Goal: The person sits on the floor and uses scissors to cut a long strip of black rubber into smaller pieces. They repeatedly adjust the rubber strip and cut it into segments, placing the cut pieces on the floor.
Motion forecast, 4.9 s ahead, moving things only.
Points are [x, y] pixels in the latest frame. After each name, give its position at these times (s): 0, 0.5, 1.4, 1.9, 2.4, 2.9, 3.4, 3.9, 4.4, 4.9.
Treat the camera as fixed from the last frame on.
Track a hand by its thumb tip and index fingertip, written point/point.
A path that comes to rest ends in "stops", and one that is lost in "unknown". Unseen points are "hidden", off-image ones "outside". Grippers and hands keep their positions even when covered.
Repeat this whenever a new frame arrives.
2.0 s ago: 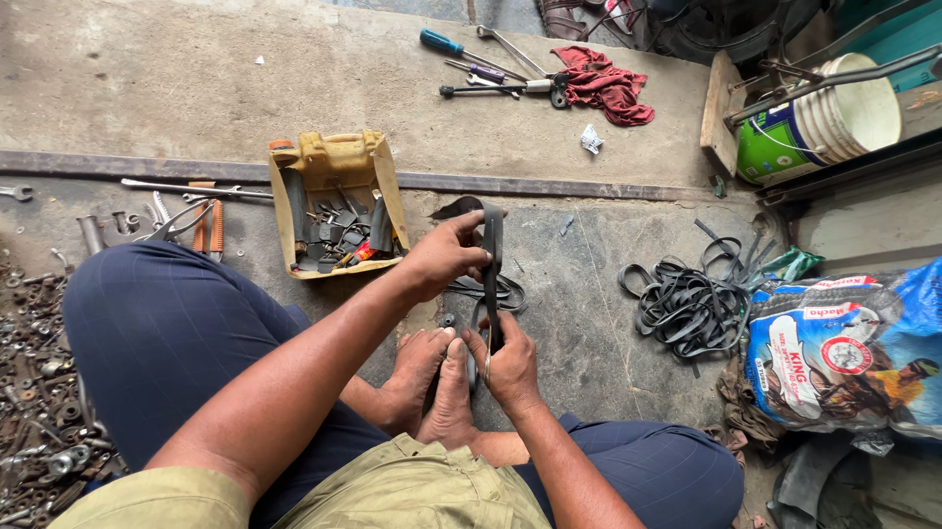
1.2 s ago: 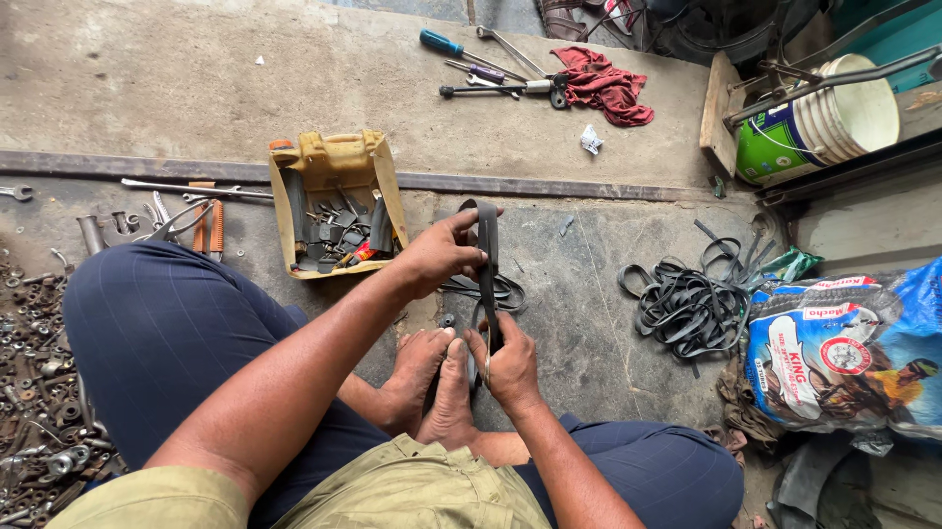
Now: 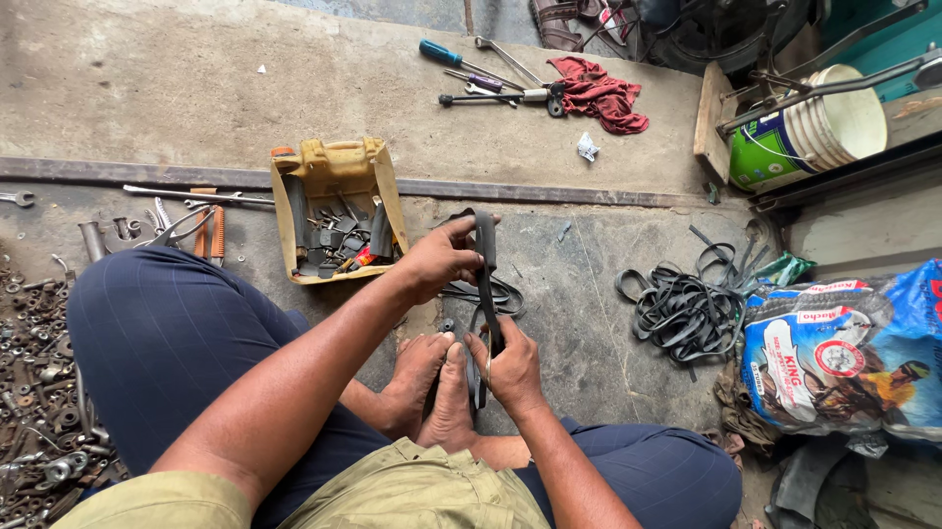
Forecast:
left hand: [478, 260]/[492, 220] [474, 245]/[490, 216] [485, 262]/[499, 223] [478, 248]/[490, 222] [479, 260]/[492, 234] [484, 258]/[496, 229] [482, 248]/[493, 224] [475, 246]/[487, 225] [482, 260]/[493, 231] [483, 259]/[481, 242]

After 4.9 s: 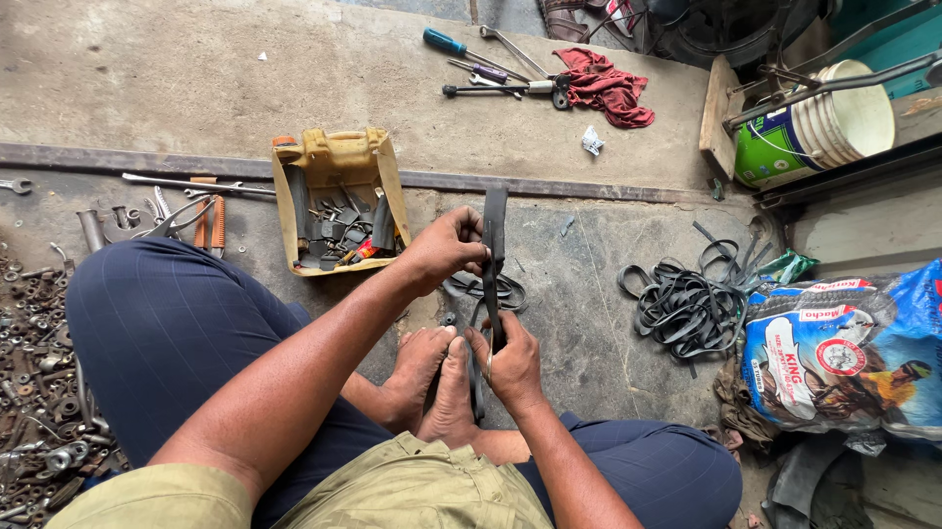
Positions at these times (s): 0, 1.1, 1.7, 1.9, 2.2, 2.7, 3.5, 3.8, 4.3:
brass-handled scissors: [490, 334] [489, 336] [490, 336] [489, 337] [492, 334] [492, 338] [546, 304] [498, 326] [529, 345]
long black rubber strip: [492, 254] [484, 258] [486, 266] [485, 270] [490, 275] [486, 279] [494, 270] [485, 280] [496, 283]
left hand: [485, 254]/[483, 237] [479, 236]/[475, 235] [483, 242]/[479, 243] [480, 241]/[479, 241] [486, 252]/[482, 252] [476, 245]/[476, 247] [470, 238]/[467, 239] [472, 241]/[469, 243] [476, 243]/[473, 243]
right hand: [468, 332]/[488, 328] [468, 330]/[486, 334] [469, 330]/[487, 334] [466, 332]/[486, 333] [469, 328]/[488, 330] [469, 333]/[489, 334] [516, 318]/[537, 320] [485, 348]/[508, 322] [511, 357]/[544, 314]

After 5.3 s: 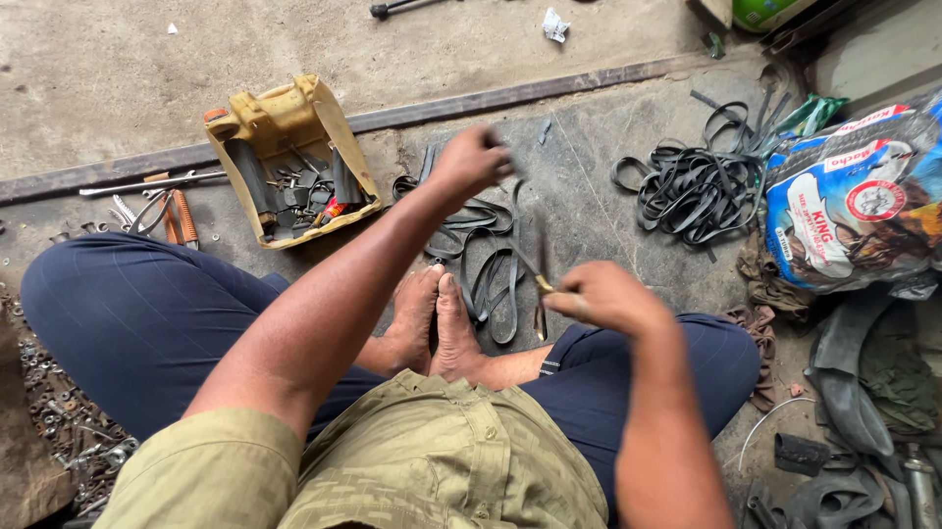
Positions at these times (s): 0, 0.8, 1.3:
brass-handled scissors: [539, 279] [553, 209] [551, 216]
long black rubber strip: [481, 220] [472, 227] [462, 238]
left hand: [505, 154]/[502, 156] [418, 230]/[428, 229] [422, 227]/[425, 229]
right hand: [550, 306]/[562, 300] [558, 233]/[563, 232] [498, 272]/[504, 259]

